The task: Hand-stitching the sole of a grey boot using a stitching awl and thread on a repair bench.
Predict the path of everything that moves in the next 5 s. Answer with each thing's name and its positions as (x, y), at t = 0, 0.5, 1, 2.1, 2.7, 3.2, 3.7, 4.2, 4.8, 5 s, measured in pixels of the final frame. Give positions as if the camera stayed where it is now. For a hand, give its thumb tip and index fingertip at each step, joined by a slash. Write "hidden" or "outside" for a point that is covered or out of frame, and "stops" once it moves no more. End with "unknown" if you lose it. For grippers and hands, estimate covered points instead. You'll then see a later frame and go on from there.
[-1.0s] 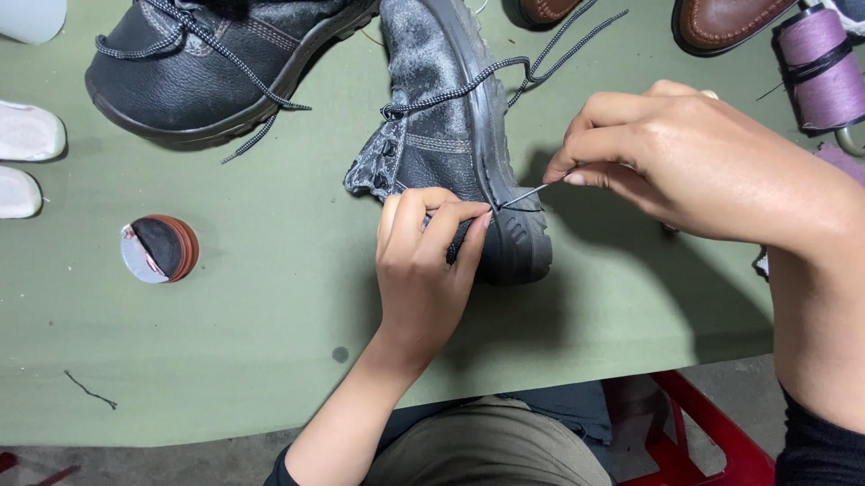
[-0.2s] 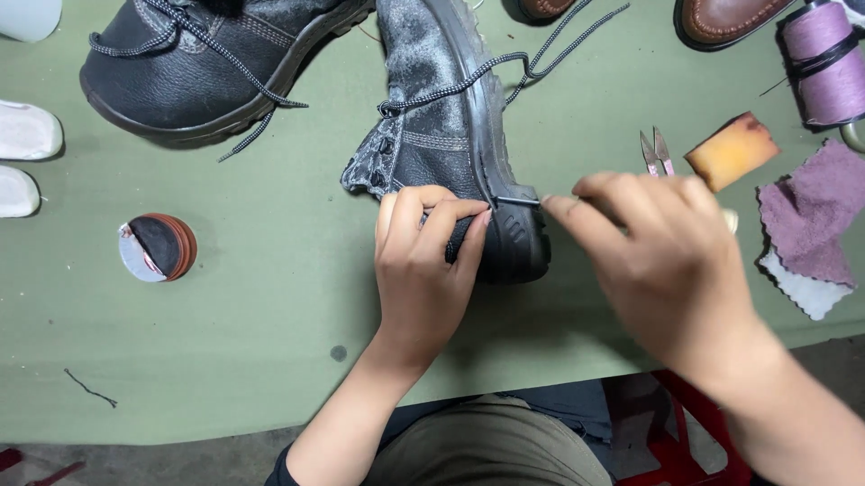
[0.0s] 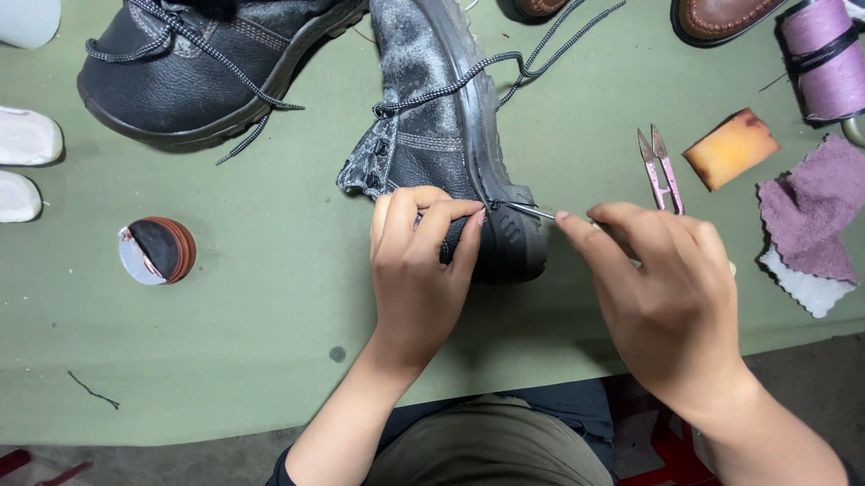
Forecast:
wooden-handled stitching awl: (546, 216) (529, 235) (528, 235) (532, 180) (524, 182) (527, 179) (514, 237) (646, 215) (667, 217) (667, 217)
left hand: (470, 211)/(475, 208) (474, 209)/(480, 209) (472, 211)/(477, 210) (471, 212)/(474, 212) (470, 215)/(473, 212) (471, 214)/(474, 213) (457, 215)/(465, 212) (370, 226)/(376, 214) (452, 201)/(465, 178) (456, 187)/(468, 168)
right hand: (602, 234)/(568, 219) (549, 258)/(543, 238) (556, 259)/(549, 242) (611, 152)/(560, 172) (562, 155)/(538, 170) (570, 142)/(545, 163) (558, 223)/(532, 225) (628, 225)/(620, 220) (491, 251)/(528, 232) (502, 229)/(527, 231)

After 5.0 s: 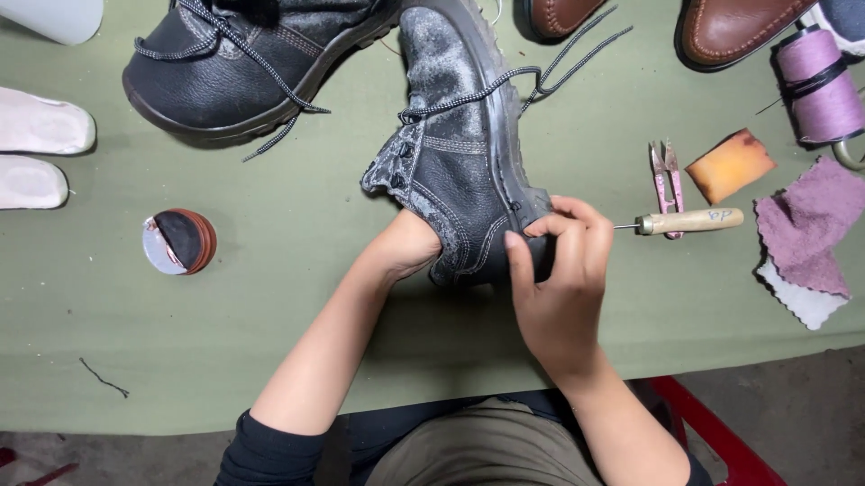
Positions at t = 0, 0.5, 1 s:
left hand: (468, 193)/(481, 176) (463, 192)/(474, 180) (463, 199)/(474, 194)
right hand: (515, 231)/(539, 235) (520, 237)/(535, 259) (523, 238)/(530, 240)

